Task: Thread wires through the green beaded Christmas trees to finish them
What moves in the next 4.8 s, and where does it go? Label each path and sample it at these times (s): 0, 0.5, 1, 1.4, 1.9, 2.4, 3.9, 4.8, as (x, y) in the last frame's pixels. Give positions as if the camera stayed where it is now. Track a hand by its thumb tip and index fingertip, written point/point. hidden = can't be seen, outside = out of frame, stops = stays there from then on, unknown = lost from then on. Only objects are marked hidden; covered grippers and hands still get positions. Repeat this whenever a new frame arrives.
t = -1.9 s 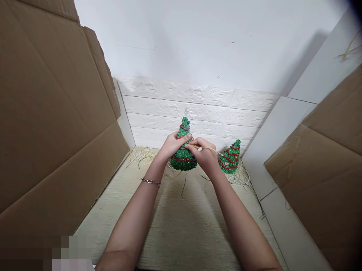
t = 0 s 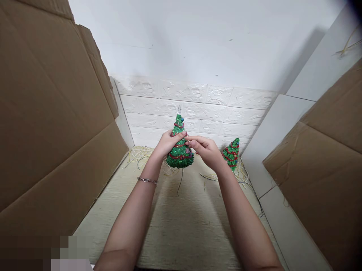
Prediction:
green beaded Christmas tree with silver star: (180, 147) (184, 149) (183, 149) (182, 149) (180, 148) (179, 146) (182, 138) (129, 126)
left hand: (187, 132)/(185, 135) (193, 134)/(187, 137) (192, 135)/(188, 137) (190, 135)/(188, 137) (181, 130)/(185, 133) (180, 131)/(181, 128) (192, 135)/(180, 124) (143, 123)/(124, 107)
right hand: (189, 142)/(184, 141) (188, 139)/(194, 140) (189, 140)/(194, 143) (187, 143)/(194, 144) (182, 159)/(183, 143) (177, 157)/(186, 143) (178, 149)/(192, 136) (176, 158)/(176, 161)

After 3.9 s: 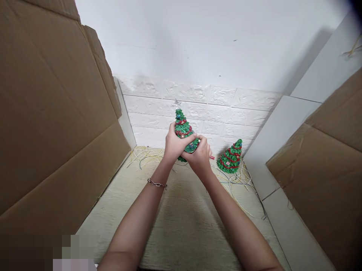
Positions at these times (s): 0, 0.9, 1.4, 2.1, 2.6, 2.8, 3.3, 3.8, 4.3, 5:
green beaded Christmas tree with silver star: (185, 139) (132, 125) (150, 131) (164, 140) (169, 144) (169, 144) (169, 145) (179, 148) (183, 151) (182, 149)
yellow wire: hidden (173, 159) (174, 153) (193, 158) (192, 169) (190, 169) (194, 165) (199, 140) (198, 141) (193, 144)
left hand: (195, 135)/(183, 124) (147, 123)/(128, 107) (161, 129)/(147, 114) (175, 137)/(165, 123) (179, 142)/(171, 129) (179, 142)/(171, 129) (179, 143)/(172, 131) (189, 149)/(185, 133) (195, 152)/(190, 136) (192, 148)/(188, 133)
right hand: (181, 149)/(195, 137) (178, 158)/(178, 161) (178, 153)/(176, 154) (191, 150)/(191, 152) (196, 157)/(199, 156) (192, 162)/(197, 163) (193, 158)/(190, 158) (198, 137)/(196, 141) (196, 142)/(194, 143) (193, 144)/(190, 146)

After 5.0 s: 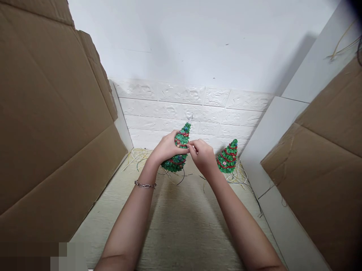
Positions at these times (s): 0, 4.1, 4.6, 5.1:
green beaded Christmas tree with silver star: (179, 151) (180, 146) stops
left hand: (188, 149)/(184, 135) (189, 144)/(179, 133) (186, 141)/(176, 128) (188, 143)/(179, 130)

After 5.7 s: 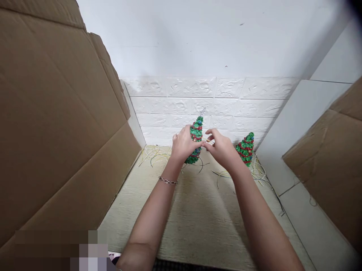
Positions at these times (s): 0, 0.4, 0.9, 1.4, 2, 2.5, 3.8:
green beaded Christmas tree with silver star: (195, 142) (195, 145) (198, 149) (196, 148) (201, 161) (203, 163) (211, 156)
yellow wire: (204, 142) (206, 141) (212, 142) (208, 140) hidden hidden hidden
left hand: (203, 141)/(195, 129) (204, 145)/(197, 133) (209, 150)/(202, 136) (207, 147)/(199, 136) (209, 160)/(209, 127) (213, 147)/(210, 124) (220, 156)/(222, 148)
right hand: (205, 144)/(203, 136) (208, 140)/(207, 144) (214, 141)/(213, 146) (207, 135)/(212, 138) (208, 137)/(202, 129) (210, 137)/(205, 140) (214, 132)/(221, 141)

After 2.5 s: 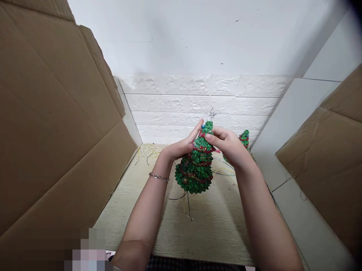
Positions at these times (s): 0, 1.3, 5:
green beaded Christmas tree with silver star: (197, 161) (206, 153) (167, 127)
left hand: (208, 144)/(205, 122) (214, 154)/(217, 146) (171, 120)/(166, 118)
right hand: (204, 135)/(200, 138) (209, 130)/(216, 139) unknown

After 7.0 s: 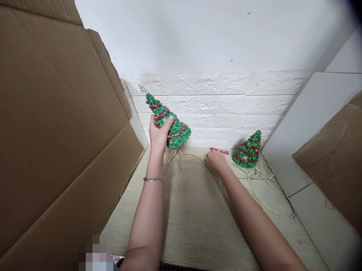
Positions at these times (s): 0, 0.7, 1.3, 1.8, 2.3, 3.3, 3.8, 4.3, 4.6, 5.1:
green beaded Christmas tree with silver star: (168, 125) (171, 128) (176, 130) (191, 153) (184, 152) (191, 159) (195, 164) (177, 143) (172, 145) (161, 151)
yellow wire: (203, 160) (227, 142) (222, 136) (217, 133) (240, 112) (232, 129) (228, 137) (215, 133) (198, 147) (184, 154)
left hand: (173, 117)/(166, 115) (169, 117)/(171, 120) (174, 120)/(177, 124) (189, 150)/(201, 142) (176, 147)/(197, 139) (184, 154)/(203, 141) (193, 160)/(210, 154) (168, 140)/(186, 129) (157, 142)/(182, 130) (149, 139)/(171, 136)
right hand: (206, 159)/(207, 158) (227, 134)/(225, 136) (223, 136)/(219, 132) (221, 134)/(225, 127) (250, 125)/(257, 116) unknown

